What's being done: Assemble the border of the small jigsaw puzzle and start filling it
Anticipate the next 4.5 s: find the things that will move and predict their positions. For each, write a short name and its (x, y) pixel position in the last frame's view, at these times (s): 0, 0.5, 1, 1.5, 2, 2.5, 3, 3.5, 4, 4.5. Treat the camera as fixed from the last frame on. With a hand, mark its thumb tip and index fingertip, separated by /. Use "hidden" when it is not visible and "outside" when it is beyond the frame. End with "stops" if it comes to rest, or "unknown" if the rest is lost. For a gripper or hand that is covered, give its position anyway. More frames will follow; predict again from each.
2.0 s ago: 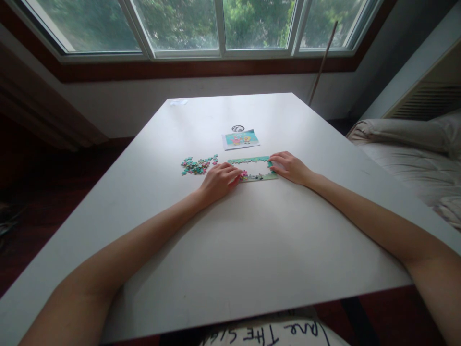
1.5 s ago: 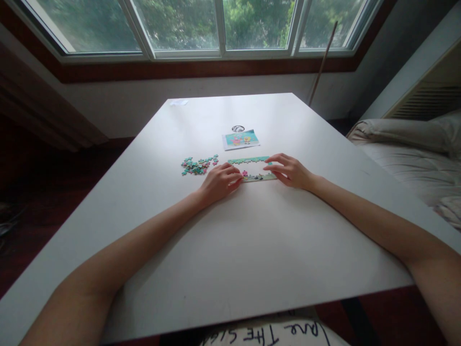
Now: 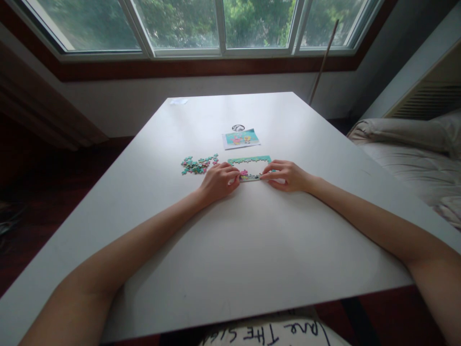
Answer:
teal jigsaw piece: hidden hidden hidden hidden hidden hidden (196, 170) (200, 164) (240, 171) (252, 178)
left hand: (238, 177)/(241, 177) (239, 178)/(245, 176) (238, 179)/(245, 177) (238, 179)/(244, 178) (238, 177)/(243, 177) (210, 163)/(211, 157) (196, 174)/(194, 171) (201, 169)/(197, 166) (242, 172)/(237, 170) (252, 178)/(247, 176)
right hand: (270, 182)/(261, 182) (272, 176)/(263, 171) (281, 152)/(274, 154) (278, 154)/(272, 156) (277, 155)/(272, 157) (276, 155)/(271, 157) (277, 155)/(272, 158) (276, 155)/(271, 158) (274, 157)/(270, 159) (261, 174)/(259, 176)

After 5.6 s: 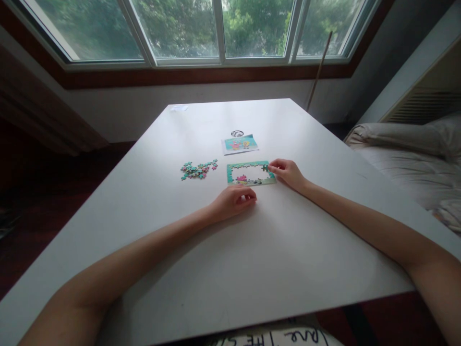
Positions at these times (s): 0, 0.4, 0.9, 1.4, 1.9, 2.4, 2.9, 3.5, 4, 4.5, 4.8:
left hand: (253, 201)/(254, 202) (252, 201)/(256, 202) (246, 197)/(249, 189) (247, 197)/(250, 188) (247, 197)/(250, 189) (247, 197)/(250, 189) (248, 198)/(250, 189) (254, 202)/(257, 199) stops

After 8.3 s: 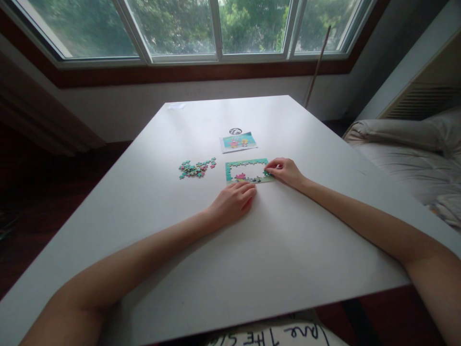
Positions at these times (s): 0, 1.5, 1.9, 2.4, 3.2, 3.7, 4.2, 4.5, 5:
left hand: (251, 199)/(256, 195) (251, 199)/(257, 195) (251, 199)/(256, 195) (252, 199)/(257, 195) (252, 199)/(257, 195) (244, 191)/(252, 186) (215, 169)/(214, 161) (213, 167)/(214, 168) (215, 168)/(221, 166)

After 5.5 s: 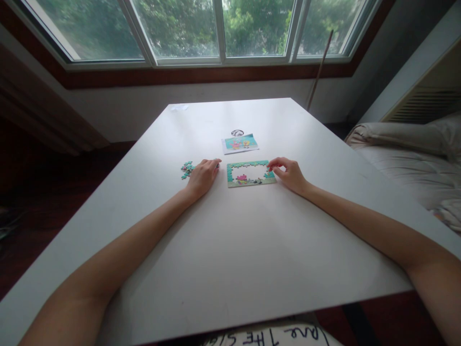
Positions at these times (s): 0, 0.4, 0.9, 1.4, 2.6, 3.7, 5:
teal and pink jigsaw piece: hidden hidden hidden (217, 166) (232, 173) (233, 175) (238, 172)
left hand: (217, 169)/(221, 163) (216, 169)/(224, 163) (217, 168)/(225, 164) (216, 169)/(222, 163) (232, 168)/(230, 169) (233, 171)/(231, 172) (239, 169)/(238, 170)

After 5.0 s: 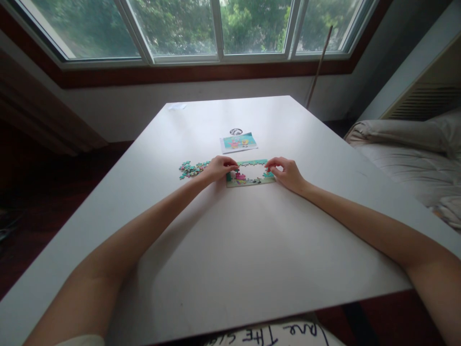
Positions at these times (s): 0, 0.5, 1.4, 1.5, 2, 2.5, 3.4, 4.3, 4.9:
left hand: (238, 168)/(237, 169) (226, 170)/(230, 169) (201, 175)/(205, 171) (202, 174)/(205, 171) (206, 171)/(205, 172) (212, 175)/(212, 174) (211, 171)/(212, 166) (213, 172)/(207, 168) (213, 173)/(206, 170)

